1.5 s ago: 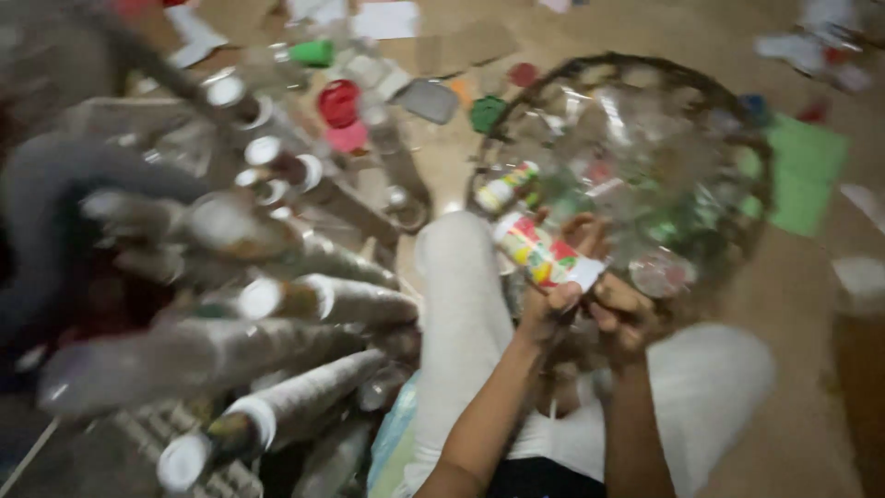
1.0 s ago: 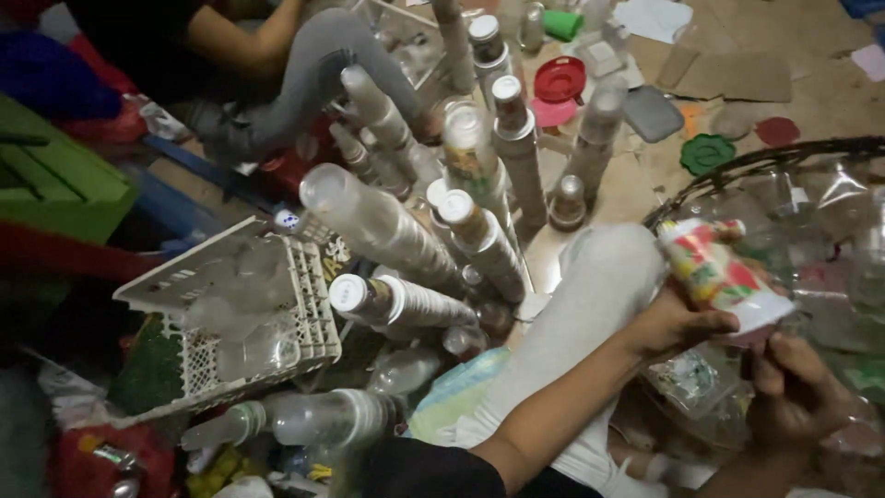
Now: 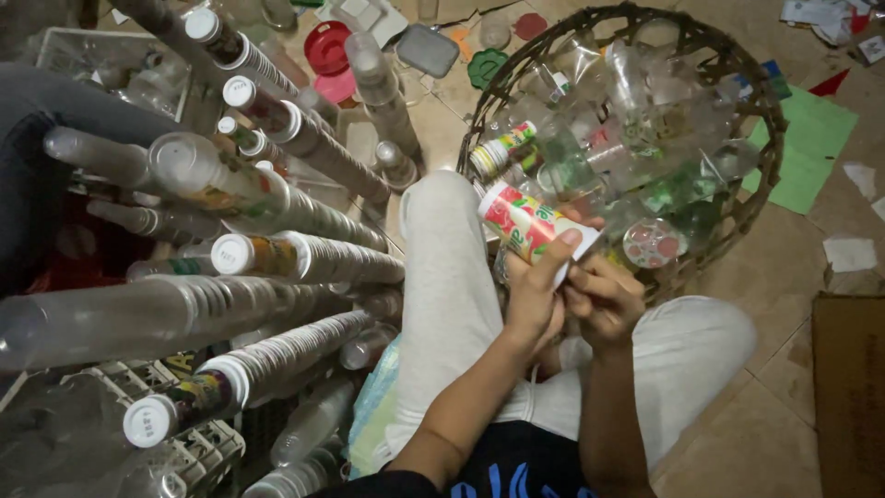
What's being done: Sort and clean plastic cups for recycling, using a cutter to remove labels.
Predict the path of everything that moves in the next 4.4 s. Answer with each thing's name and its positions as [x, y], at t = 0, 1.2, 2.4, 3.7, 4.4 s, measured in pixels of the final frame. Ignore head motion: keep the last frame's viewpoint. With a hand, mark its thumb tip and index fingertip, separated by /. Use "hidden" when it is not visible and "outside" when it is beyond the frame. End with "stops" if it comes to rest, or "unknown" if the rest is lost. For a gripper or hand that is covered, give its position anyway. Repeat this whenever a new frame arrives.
red and yellow printed plastic cup: [535, 230] [539, 247] [543, 245] [545, 254] [546, 232]
left hand: [588, 226]/[561, 213] [585, 245]/[558, 222] [595, 250]/[568, 219] [593, 275]/[556, 222] [573, 254]/[545, 192]
right hand: [562, 287]/[562, 271] [584, 284]/[585, 280] [581, 289]/[583, 282] [595, 285]/[594, 279] [577, 309]/[582, 298]

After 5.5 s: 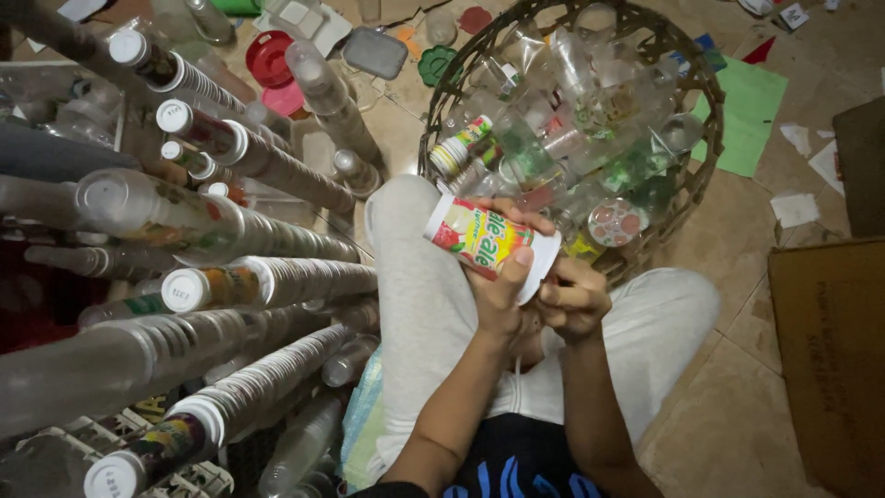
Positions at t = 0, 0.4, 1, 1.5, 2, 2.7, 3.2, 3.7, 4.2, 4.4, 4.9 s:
red and yellow printed plastic cup: [489, 241] [482, 247] [476, 241] [467, 240] [466, 232] [452, 260] [452, 241] [440, 253] [465, 251] [469, 248] [465, 231]
red-handled cutter: hidden hidden hidden hidden [547, 277] [526, 269] [525, 271] [550, 292] [555, 291] [560, 279] [565, 273]
left hand: [527, 248]/[486, 200] [530, 254]/[476, 209] [524, 247]/[470, 208] [505, 249]/[461, 203] [488, 232]/[444, 192] [479, 237]/[429, 226] [470, 221]/[465, 214] [482, 257]/[424, 205] [503, 268]/[461, 208] [506, 260]/[462, 203] [514, 220]/[444, 194]
right hand: [531, 296]/[536, 297] [538, 278]/[537, 278] [533, 271]/[530, 257] [530, 288]/[521, 277] [529, 305]/[516, 278] [513, 300]/[506, 275] [501, 295]/[494, 281] [539, 306]/[547, 267] [548, 300]/[540, 263] [553, 277]/[543, 245] [529, 275]/[580, 215]

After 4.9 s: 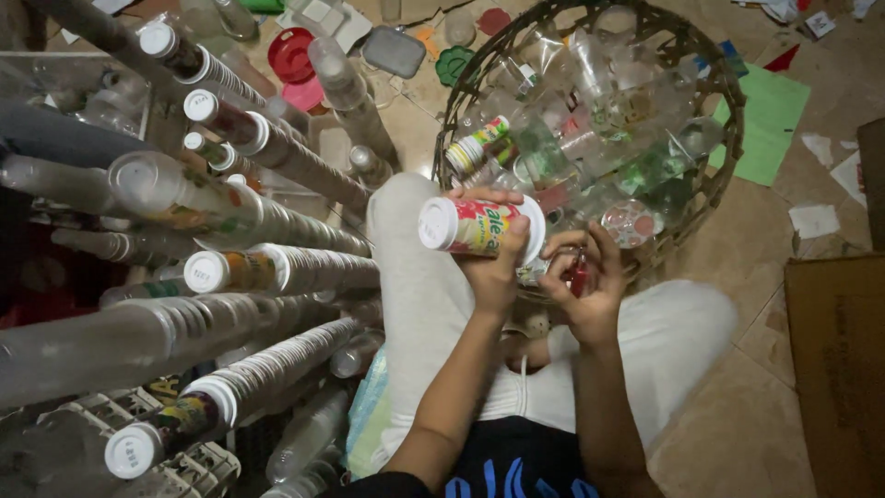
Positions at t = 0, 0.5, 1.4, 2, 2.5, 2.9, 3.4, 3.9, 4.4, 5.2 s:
red and yellow printed plastic cup: [481, 227] [498, 225] [474, 188] [494, 193] [516, 200] [495, 198] [488, 222] [463, 246] [475, 251] [486, 254]
red-handled cutter: [578, 274] [584, 264] [562, 251] [591, 268] [598, 279] [609, 248] [587, 262] [557, 287] [558, 282] [560, 294]
left hand: [530, 218]/[461, 190] [530, 213]/[478, 186] [475, 182]/[481, 171] [523, 202]/[505, 177] [561, 216]/[542, 185] [531, 206]/[515, 180] [545, 219]/[492, 195] [495, 243]/[446, 212] [507, 248]/[453, 213] [526, 249]/[481, 217]
right hand: [542, 275]/[596, 216] [540, 263]/[568, 220] [547, 257]/[556, 247] [561, 249]/[577, 244] [571, 248]/[604, 255] [559, 251]/[592, 249] [554, 260]/[573, 265] [531, 300]/[540, 286] [534, 290]/[544, 285] [541, 309]/[548, 298]

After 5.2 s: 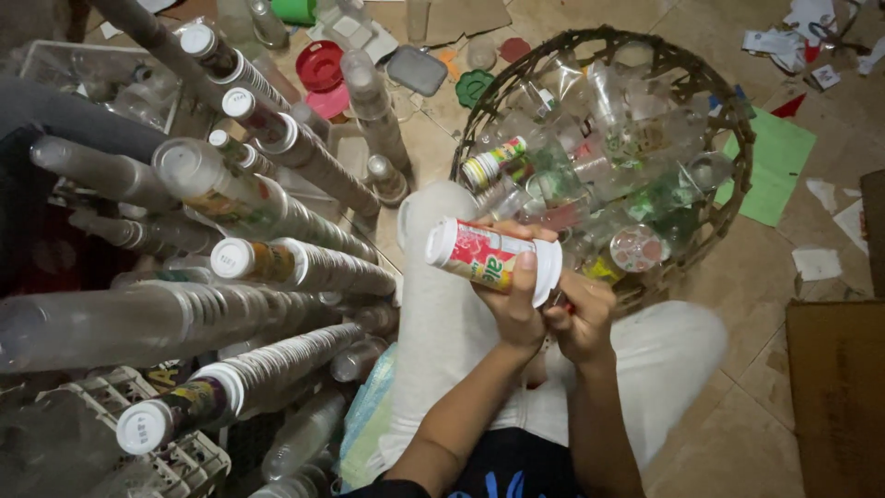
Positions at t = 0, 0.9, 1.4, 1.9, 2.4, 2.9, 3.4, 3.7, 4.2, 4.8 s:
red and yellow printed plastic cup: [494, 259] [503, 269] [508, 262] [513, 266] [526, 269] [524, 251] stops
left hand: [533, 256]/[491, 223] [568, 252]/[506, 222] [566, 249]/[516, 223] [565, 269]/[519, 227] [581, 283]/[526, 233] [554, 266]/[525, 246] [557, 227]/[536, 210] [570, 240]/[553, 220] [563, 243]/[549, 222] [564, 255]/[541, 230]
right hand: [544, 315]/[551, 307] [561, 314]/[558, 303] [567, 312]/[557, 301] [578, 317]/[562, 303] [588, 314]/[576, 314] [573, 304]/[574, 308] [535, 308]/[561, 305] [539, 302]/[562, 304] [548, 293]/[563, 305] [558, 287]/[564, 301]

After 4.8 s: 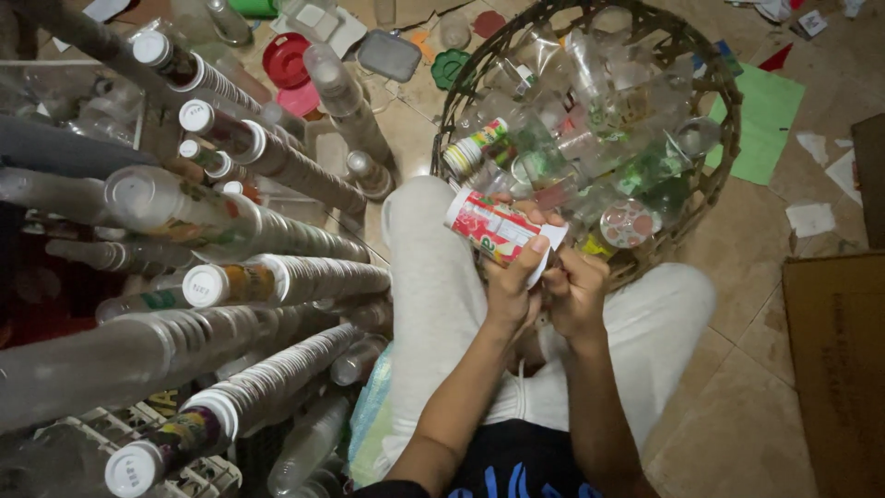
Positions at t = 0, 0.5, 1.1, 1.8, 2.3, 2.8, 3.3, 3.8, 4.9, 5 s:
red and yellow printed plastic cup: [503, 232] [519, 237] [507, 222] [519, 206] [513, 211] [485, 205] [491, 177] [458, 181] [427, 209] [441, 210]
red-handled cutter: hidden hidden hidden [601, 268] [589, 268] [600, 259] [548, 235] [525, 229] [540, 258] [542, 260]
left hand: [546, 240]/[522, 215] [571, 241]/[552, 219] [528, 231]/[535, 199] [510, 216]/[535, 174] [497, 213]/[545, 187] [459, 222]/[514, 166] [503, 199]/[509, 178] [473, 195]/[469, 174] [416, 210]/[430, 187] [421, 205]/[445, 187]
right hand: [543, 272]/[553, 285] [565, 268]/[558, 287] [563, 283]/[557, 282] [550, 244]/[565, 226] [547, 253]/[554, 256] [561, 242]/[568, 254] [593, 192]/[565, 187] [578, 147]/[576, 184] [555, 241]/[557, 195] [525, 258]/[538, 221]

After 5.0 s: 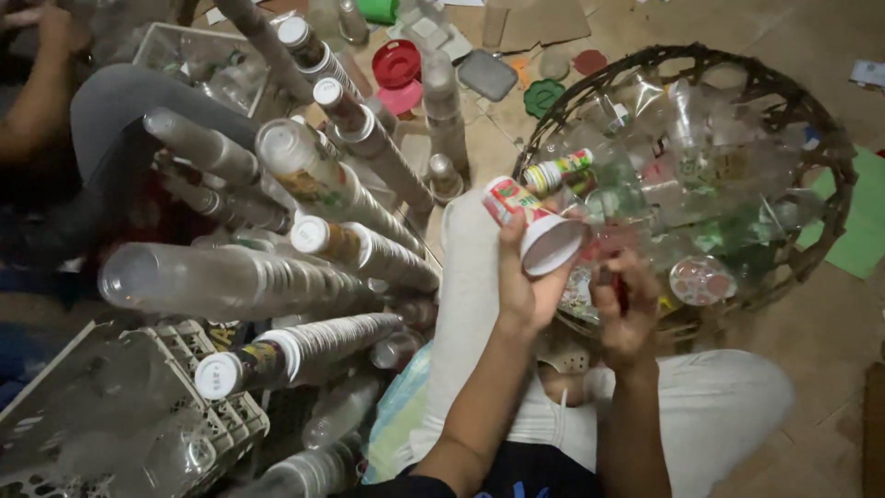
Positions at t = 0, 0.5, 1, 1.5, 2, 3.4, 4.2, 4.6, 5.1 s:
red and yellow printed plastic cup: [532, 223] [568, 237] [565, 239] [556, 243] [547, 247] [551, 242] [549, 247] [552, 246] [542, 247]
red-handled cutter: [618, 292] [612, 302] [606, 305] [603, 298] [599, 296] [598, 293] hidden hidden hidden
left hand: [515, 214]/[540, 203] [588, 231]/[592, 223] [597, 237]/[575, 217] [585, 243]/[573, 218] [579, 244]/[558, 222] [588, 246]/[571, 229] [582, 262]/[566, 229] [587, 255]/[566, 215] [568, 254]/[553, 211]
right hand: [600, 287]/[623, 254] [578, 323]/[570, 293] [578, 324]/[570, 294] [574, 326]/[563, 295] [574, 316]/[564, 289] [577, 317]/[568, 287] [586, 308]/[581, 287] [583, 292]/[583, 281] [575, 298]/[572, 278]

